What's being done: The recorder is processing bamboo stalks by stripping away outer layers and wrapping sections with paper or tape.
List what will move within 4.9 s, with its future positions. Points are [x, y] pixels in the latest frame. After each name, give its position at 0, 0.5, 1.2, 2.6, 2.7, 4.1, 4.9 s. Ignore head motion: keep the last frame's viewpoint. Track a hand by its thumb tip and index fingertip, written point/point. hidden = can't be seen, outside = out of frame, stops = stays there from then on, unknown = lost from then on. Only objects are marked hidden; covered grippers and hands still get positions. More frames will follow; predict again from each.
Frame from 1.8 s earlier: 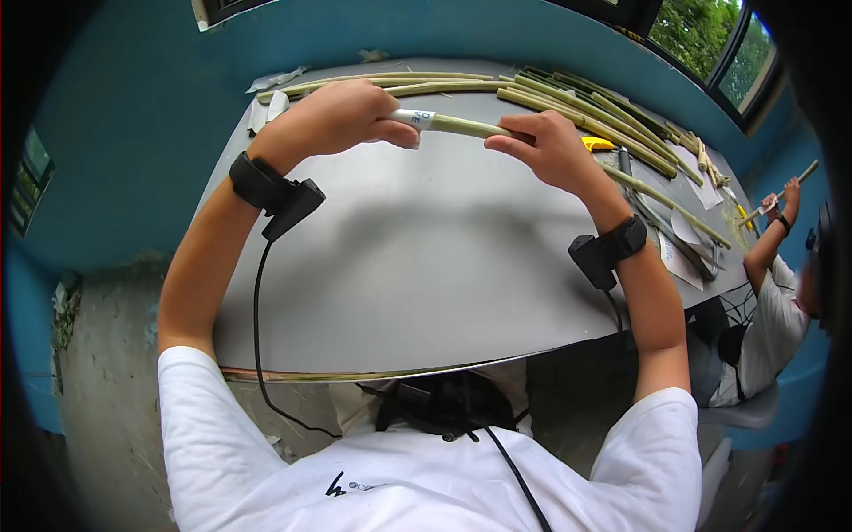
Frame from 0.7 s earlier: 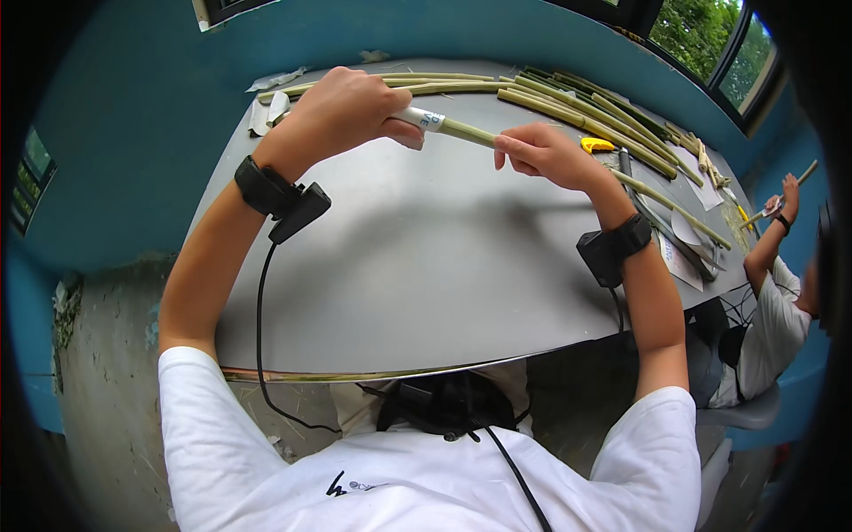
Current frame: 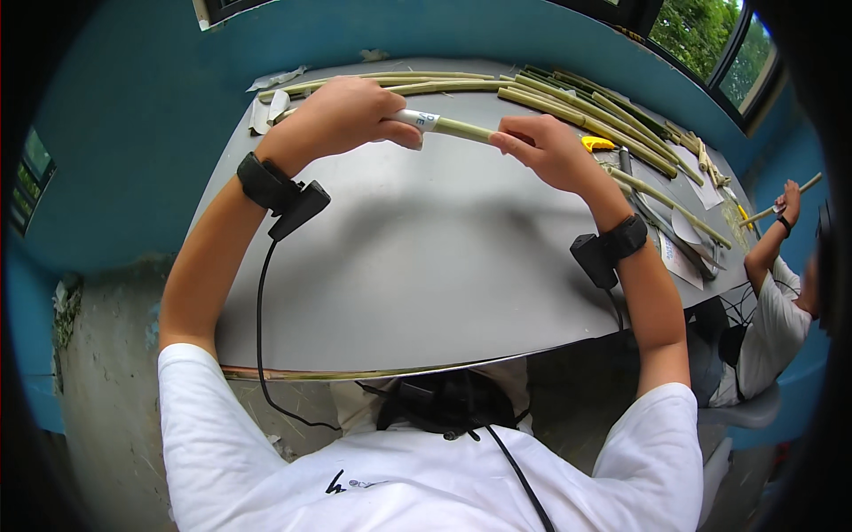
left hand: [418, 143]/[380, 135] [416, 149]/[378, 151] [417, 144]/[369, 152] [419, 146]/[379, 132] [417, 147]/[375, 139] stops

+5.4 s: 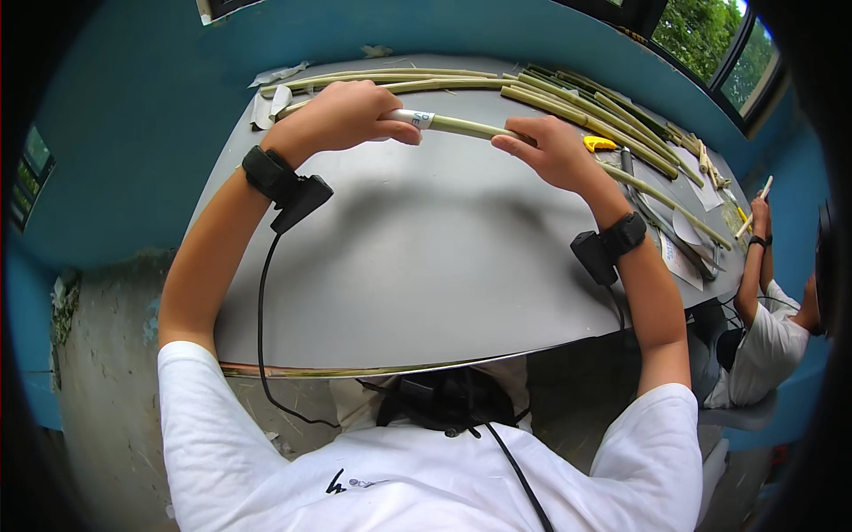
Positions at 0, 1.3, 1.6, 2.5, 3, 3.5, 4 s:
curled white printed sandpaper: [405, 120] [404, 127] [416, 122] [416, 121] [397, 136] [412, 125] [414, 121]
left hand: [419, 140]/[380, 140] [418, 139]/[392, 144] [422, 141]/[392, 131] [417, 143]/[394, 129] [407, 151]/[379, 160] [413, 144]/[395, 134] [416, 141]/[393, 126]

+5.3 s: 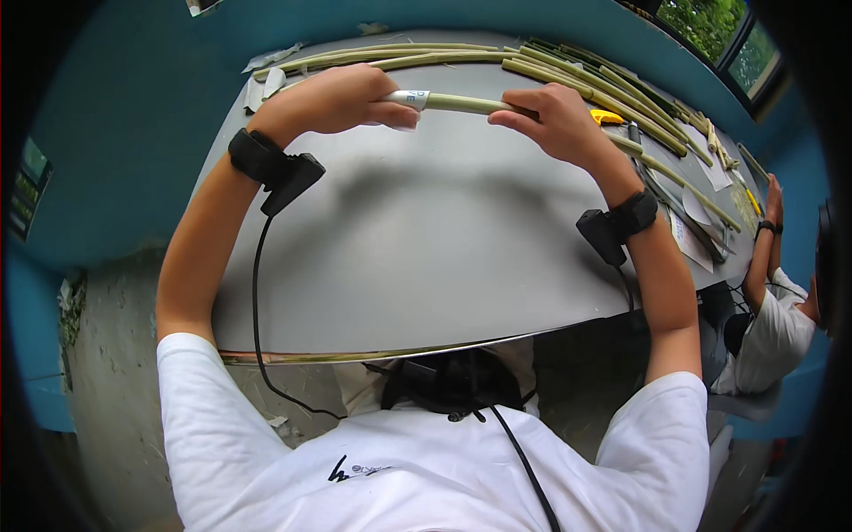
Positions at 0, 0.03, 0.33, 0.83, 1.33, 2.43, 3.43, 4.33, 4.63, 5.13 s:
curled white printed sandpaper: [402, 101] [399, 102] [406, 95] [401, 99] [407, 96] [405, 97] [407, 94] [402, 87] [383, 101] [401, 83]
left hand: [415, 121]/[387, 119] [414, 121]/[383, 122] [408, 115]/[383, 112] [411, 120]/[384, 118] [410, 115]/[385, 106] [414, 120]/[385, 112] [415, 115]/[382, 103] [413, 110]/[378, 100] [400, 111]/[365, 128] [409, 106]/[381, 93]
right hand: [489, 120]/[514, 123] [489, 121]/[514, 120] [485, 120]/[507, 127] [491, 116]/[516, 125] [494, 113]/[515, 138] [487, 114]/[513, 140] [487, 111]/[516, 139] [489, 103]/[516, 124] [481, 112]/[514, 110] [491, 105]/[508, 135]

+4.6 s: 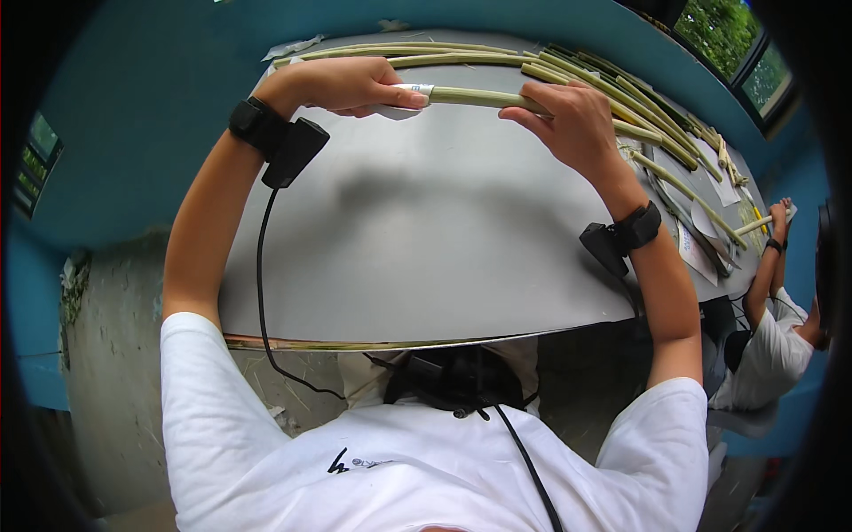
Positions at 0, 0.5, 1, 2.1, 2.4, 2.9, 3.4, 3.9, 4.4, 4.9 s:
pale green bamboo stalk: [498, 100] [501, 104] [504, 98] [501, 113] [503, 108] [500, 124] [506, 153] [517, 132] [502, 136] [518, 132]
curled white printed sandpaper: [403, 97] [422, 80] [415, 79] [418, 79] [416, 78] [398, 121] [380, 187] [361, 154] [349, 149] [325, 131]
left hand: [421, 108]/[384, 123] [429, 103]/[401, 89] [430, 100]/[398, 99] [421, 99]/[397, 84] [417, 96]/[399, 80] [408, 144]/[379, 138] [407, 184]/[356, 216] [368, 170]/[350, 162] [351, 153]/[334, 145] [313, 141]/[310, 121]
right hand: [500, 114]/[531, 114] [510, 108]/[524, 138] [509, 112]/[530, 114] [510, 123]/[521, 145] [507, 118]/[522, 146] [505, 131]/[523, 139] [505, 170]/[530, 153] [520, 147]/[540, 132] [530, 142]/[547, 141] [536, 141]/[554, 139]

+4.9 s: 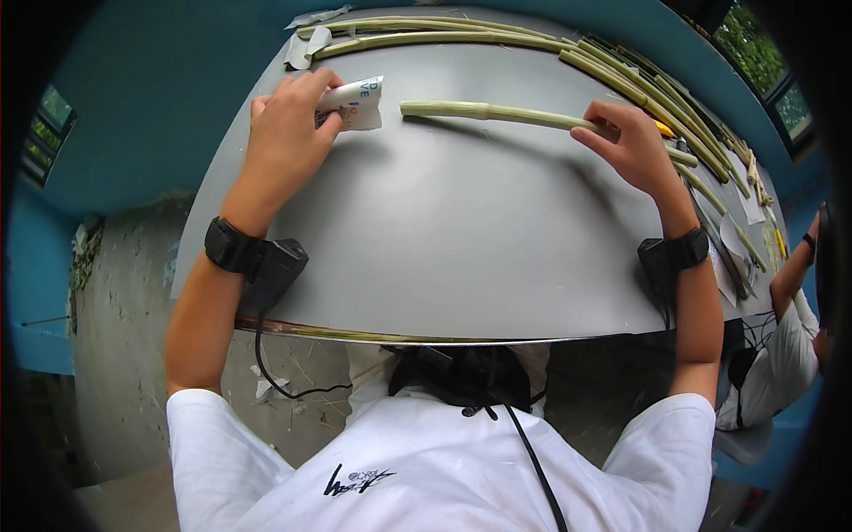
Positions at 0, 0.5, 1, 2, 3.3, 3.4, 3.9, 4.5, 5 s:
pale green bamboo stalk: [556, 121] [558, 122] [555, 99] [555, 123] [555, 105] [557, 107] [557, 104] [550, 112] [559, 115]
curled white printed sandpaper: [350, 102] [359, 94] [351, 68] [329, 59] hidden hidden hidden [122, 144] [145, 165]
left hand: [337, 113]/[334, 91] [339, 108]/[342, 80] [345, 79]/[340, 53] [346, 84]/[330, 51] [239, 28]/outside [209, 22]/outside [226, 19]/outside [124, 101]/[110, 61] [139, 157]/[109, 121]
right hand: [575, 133]/[593, 132] [571, 135]/[583, 134] [575, 116]/[582, 120] [568, 141]/[576, 135] [578, 124]/[586, 119] [581, 127]/[590, 123] stops

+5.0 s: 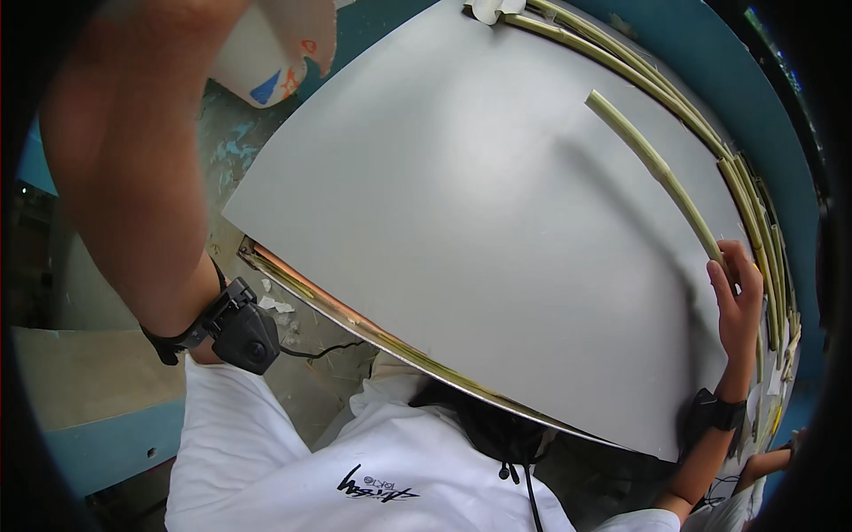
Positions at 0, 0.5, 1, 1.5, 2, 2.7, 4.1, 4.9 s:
curled white printed sandpaper: [273, 47] [668, 51] [651, 58] [622, 76] [613, 91] [575, 126] [643, 134] [618, 140]
left hand: [271, 26]/outside [590, 33]/[580, 12] [617, 39]/[585, 31] [614, 62]/[587, 57] [618, 80]/[588, 68] [663, 130]/[647, 119] [644, 140]/[647, 137] [638, 125]/[633, 114]

